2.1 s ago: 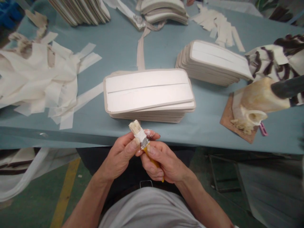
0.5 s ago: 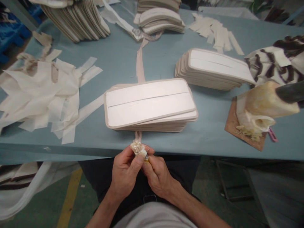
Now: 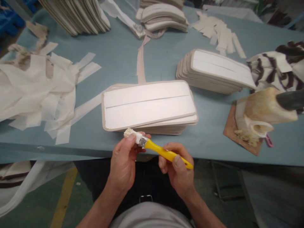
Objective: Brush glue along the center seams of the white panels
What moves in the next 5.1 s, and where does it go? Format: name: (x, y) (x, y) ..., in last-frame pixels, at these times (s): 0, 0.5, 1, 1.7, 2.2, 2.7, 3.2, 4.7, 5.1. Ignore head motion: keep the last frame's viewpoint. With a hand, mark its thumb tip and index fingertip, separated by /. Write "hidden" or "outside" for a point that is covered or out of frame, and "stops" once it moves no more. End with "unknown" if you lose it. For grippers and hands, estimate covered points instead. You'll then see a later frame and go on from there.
yellow-handled glue brush: (153, 146) (151, 142) (152, 147) (162, 143) (162, 143) (171, 143) (153, 145) (55, 200) (33, 210)
left hand: (137, 134)/(142, 136) (144, 136)/(145, 143) (147, 144)/(143, 154) (141, 149)/(138, 167) (147, 142)/(142, 152) (146, 146)/(142, 149) (137, 150)/(130, 160) outside outside/(16, 226)
right hand: (173, 153)/(162, 152) (163, 148)/(154, 143) (152, 154)/(145, 157) (164, 142)/(162, 164) (160, 146)/(151, 159) (156, 141)/(161, 161) (137, 153)/(147, 158) (38, 223)/(58, 214) outside

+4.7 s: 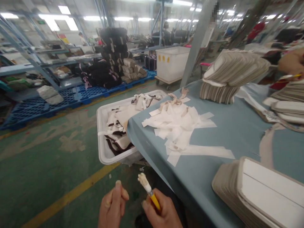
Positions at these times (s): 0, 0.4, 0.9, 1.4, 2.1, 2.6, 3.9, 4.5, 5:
yellow-handled glue brush: (153, 197) (153, 194) (150, 204) (158, 198) (160, 200) (164, 198) (161, 188) (156, 188) (157, 183)
left hand: (123, 180)/(127, 200) (128, 198)/(129, 186) (129, 215)/(132, 192) (135, 209)/(133, 186) (139, 202)/(134, 184) (142, 202)/(132, 181) (137, 209)/(141, 193) (139, 210)/(145, 191) (137, 205)/(138, 220)
right hand: (141, 203)/(149, 212) (137, 206)/(140, 201) (133, 215)/(140, 218) (144, 196)/(149, 212) (140, 212)/(145, 217) (143, 210)/(147, 206) (150, 186)/(153, 200) (143, 192)/(138, 188) (147, 187)/(141, 186)

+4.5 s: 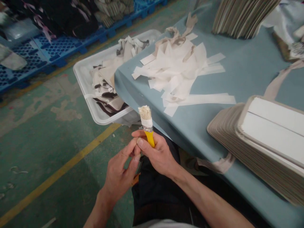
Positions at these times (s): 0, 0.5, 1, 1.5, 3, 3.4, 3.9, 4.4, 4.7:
yellow-handled glue brush: (149, 135) (151, 131) (151, 143) (155, 143) (155, 151) (169, 149) (164, 152) (162, 151) (159, 152)
left hand: (135, 154)/(139, 139) (131, 150)/(135, 160) (130, 135)/(127, 130) (133, 138)/(134, 138) (132, 152)/(130, 161) (99, 134)/(101, 145) (130, 147)/(129, 152) (132, 149)/(136, 148) (130, 146)/(134, 152)
right hand: (134, 139)/(131, 137) (140, 135)/(135, 136) (152, 142)/(151, 153) (152, 147)/(155, 152) (151, 154)/(151, 151) (166, 150)/(165, 153) (164, 155)/(162, 154) (162, 154)/(161, 153) (159, 155)/(160, 155)

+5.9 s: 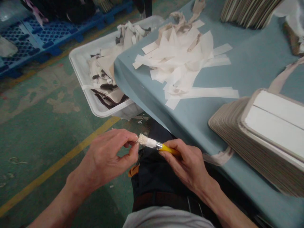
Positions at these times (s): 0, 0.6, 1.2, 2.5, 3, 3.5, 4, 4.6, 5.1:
yellow-handled glue brush: (163, 148) (167, 147) (166, 146) (178, 147) (173, 147) (171, 149) (171, 151) (168, 150) (177, 154)
left hand: (132, 141)/(137, 145) (138, 146)/(139, 149) (146, 144)/(142, 151) (152, 142)/(154, 145) (150, 145)/(151, 152) (118, 132)/(118, 132) (137, 133)/(131, 146) (148, 144)/(144, 146) (134, 135)/(123, 142)
right hand: (162, 150)/(164, 151) (166, 148)/(167, 150) (167, 147)/(168, 149) (176, 148)/(171, 151) (171, 151)/(169, 150) (171, 151)/(172, 151) (171, 155)/(172, 151) (170, 152)/(173, 151) (177, 159)/(176, 155)

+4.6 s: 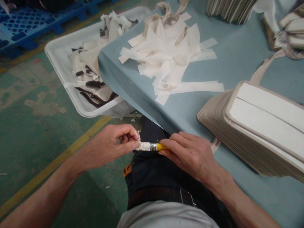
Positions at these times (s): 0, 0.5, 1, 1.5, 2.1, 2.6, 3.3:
yellow-handled glue brush: (159, 147) (167, 150) (159, 155) (156, 154) (168, 149) (168, 148) (165, 145)
left hand: (138, 142)/(134, 145) (122, 134)/(110, 143) (140, 151)/(136, 154) (141, 152)/(136, 154) (127, 138)/(117, 154) (139, 137)/(136, 142) (140, 136)/(142, 141)
right hand: (160, 149)/(163, 147) (166, 156)/(166, 151) (158, 160)/(162, 155) (156, 158)/(161, 155) (170, 147)/(164, 158) (170, 144)/(160, 160) (166, 143)/(164, 156)

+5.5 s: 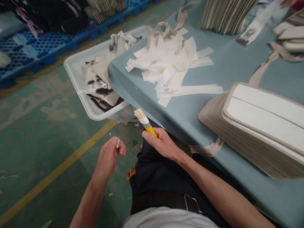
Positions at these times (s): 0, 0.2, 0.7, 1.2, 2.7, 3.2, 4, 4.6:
yellow-handled glue brush: (150, 129) (132, 135) (124, 135) (114, 125) (129, 127) (135, 125) (130, 150) (128, 145)
left hand: (116, 137)/(117, 149) (113, 140)/(119, 151) (112, 140)/(118, 154) (105, 141)/(118, 145) (98, 129)/(109, 147) (117, 130)/(117, 134) (124, 139)/(127, 120) (125, 141)/(115, 123)
right hand: (141, 134)/(151, 141) (125, 145)/(130, 144) (109, 147)/(114, 146) (100, 127)/(116, 138) (124, 131)/(126, 139) (130, 128)/(133, 135) (112, 164)/(113, 161) (123, 150)/(131, 152)

